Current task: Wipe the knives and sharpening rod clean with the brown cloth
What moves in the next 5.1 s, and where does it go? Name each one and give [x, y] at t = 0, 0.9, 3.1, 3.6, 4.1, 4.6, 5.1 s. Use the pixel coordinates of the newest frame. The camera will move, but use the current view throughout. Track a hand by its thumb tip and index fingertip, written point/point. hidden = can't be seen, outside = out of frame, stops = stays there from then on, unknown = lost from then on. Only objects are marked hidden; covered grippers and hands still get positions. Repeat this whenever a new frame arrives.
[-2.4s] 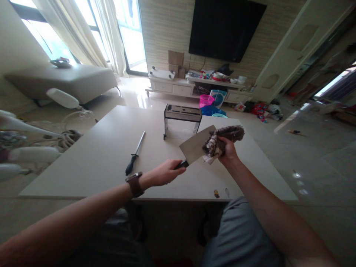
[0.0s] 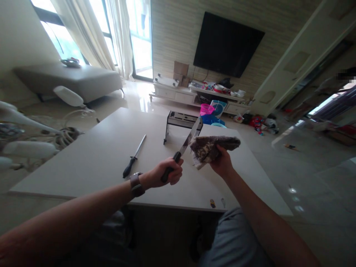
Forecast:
steel cleaver with black handle: [187, 142] [194, 147] [177, 129] [180, 134] [177, 134] [173, 141] [174, 143]
brown patterned cloth: [210, 148] [203, 156] [159, 137] [154, 143] [165, 146] [159, 140] [150, 135]
left hand: [180, 168]/[173, 169] [182, 166]/[179, 169] [159, 135]/[166, 136] [147, 129]/[161, 126] [168, 136]/[174, 137] [160, 131]/[164, 130] [149, 125]/[155, 126]
right hand: [215, 145]/[213, 142] [199, 152]/[200, 150] [183, 163]/[183, 166] [188, 158]/[187, 163] [184, 160]/[184, 165] [181, 164]/[183, 168] [186, 160]/[186, 167]

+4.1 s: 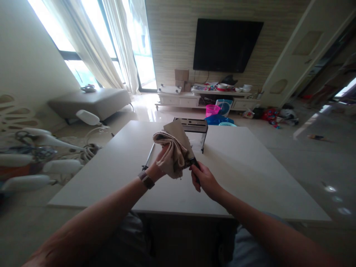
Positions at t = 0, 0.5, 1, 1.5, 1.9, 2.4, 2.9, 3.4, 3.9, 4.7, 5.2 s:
steel cleaver with black handle: [181, 139] [178, 147] [179, 149] [177, 139] [175, 154] [182, 143] [179, 140] [176, 155] [176, 154] [180, 141] [176, 154]
brown patterned cloth: [171, 153] [165, 147] [156, 143] [171, 152] [152, 142] [159, 145] [174, 155] [158, 145] [152, 141] [172, 153] [153, 141]
left hand: [173, 143]/[179, 143] [165, 138]/[169, 137] [155, 135]/[160, 134] [173, 144]/[174, 142] [154, 133]/[156, 130] [158, 136]/[163, 135] [177, 148]/[176, 145] [159, 137]/[159, 135] [151, 132]/[154, 129] [175, 146]/[173, 143] [153, 133]/[155, 130]

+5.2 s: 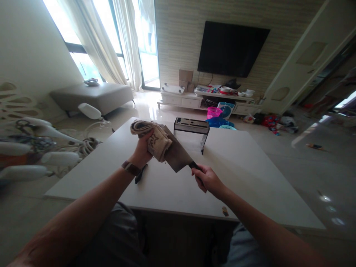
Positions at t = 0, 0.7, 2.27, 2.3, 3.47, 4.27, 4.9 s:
steel cleaver with black handle: [177, 153] [188, 138] [189, 135] [189, 135] [188, 136] [182, 137] [195, 136]
brown patterned cloth: [155, 139] [177, 155] [174, 153] [172, 151] hidden [173, 153] [171, 151]
left hand: [155, 131]/[158, 128] [178, 150]/[179, 148] [180, 154]/[177, 144] [179, 153]/[176, 143] unknown
right hand: [192, 168]/[193, 175] [201, 159]/[199, 166] [205, 155]/[204, 161] [206, 154]/[204, 161] [203, 155]/[201, 162] [199, 158]/[197, 166] [208, 153]/[205, 160]

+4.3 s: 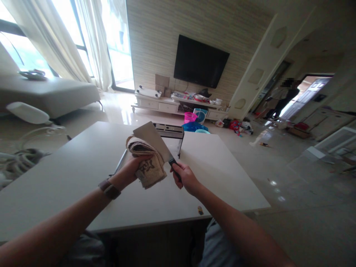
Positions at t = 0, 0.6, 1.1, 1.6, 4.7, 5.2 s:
steel cleaver with black handle: [156, 144] [169, 142] [155, 152] [158, 156] [156, 150] [152, 158]
brown patterned cloth: [147, 161] [145, 159] [140, 157] [116, 144] [142, 157] [128, 149]
left hand: [154, 157]/[153, 153] [147, 155]/[150, 155] [145, 150]/[147, 149] [123, 136]/[127, 133] [145, 148]/[149, 148] [132, 142]/[135, 139]
right hand: [173, 164]/[172, 171] [182, 158]/[179, 165] [169, 170]/[171, 177] [180, 166]/[181, 173] [168, 172]/[168, 179] [168, 173]/[169, 181]

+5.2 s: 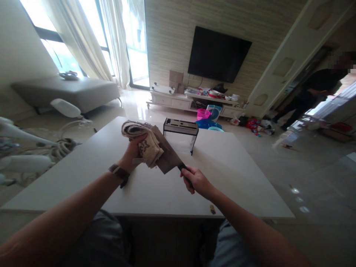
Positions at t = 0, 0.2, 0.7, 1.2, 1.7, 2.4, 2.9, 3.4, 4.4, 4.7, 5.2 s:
steel cleaver with black handle: [167, 153] [167, 153] [168, 155] [168, 154] [167, 153] [173, 141] [175, 138] [176, 138] stops
brown patterned cloth: [145, 142] [143, 142] [143, 143] [150, 148] [144, 142] [159, 151] [163, 156] [168, 161] [170, 163] [168, 161] [160, 158]
left hand: [149, 136]/[152, 133] [148, 135]/[151, 131] [147, 135]/[149, 133] [154, 139]/[157, 138] [150, 135]/[152, 133] [162, 144]/[166, 142] unknown
right hand: [182, 169]/[182, 176] [182, 168]/[183, 176] [184, 170]/[185, 177] [182, 169]/[183, 176] [184, 167]/[185, 175] [187, 162]/[186, 170] [188, 161]/[187, 169] [190, 159]/[187, 167] [186, 162]/[185, 169] [187, 160]/[185, 168] [195, 155]/[188, 162]

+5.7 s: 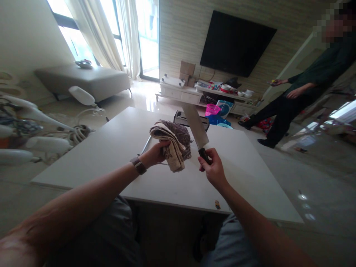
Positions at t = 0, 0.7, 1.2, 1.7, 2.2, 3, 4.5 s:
steel cleaver with black handle: [196, 129] [182, 142] [180, 144] stops
brown patterned cloth: [171, 143] [168, 142] [152, 131] [163, 138] stops
left hand: [172, 142]/[176, 143] [172, 134]/[174, 135] [156, 124]/[160, 122] [165, 131]/[169, 131] stops
right hand: [198, 157]/[203, 156] [184, 171]/[188, 173] [185, 169]/[191, 175] [184, 168]/[191, 174] [184, 169]/[189, 175] stops

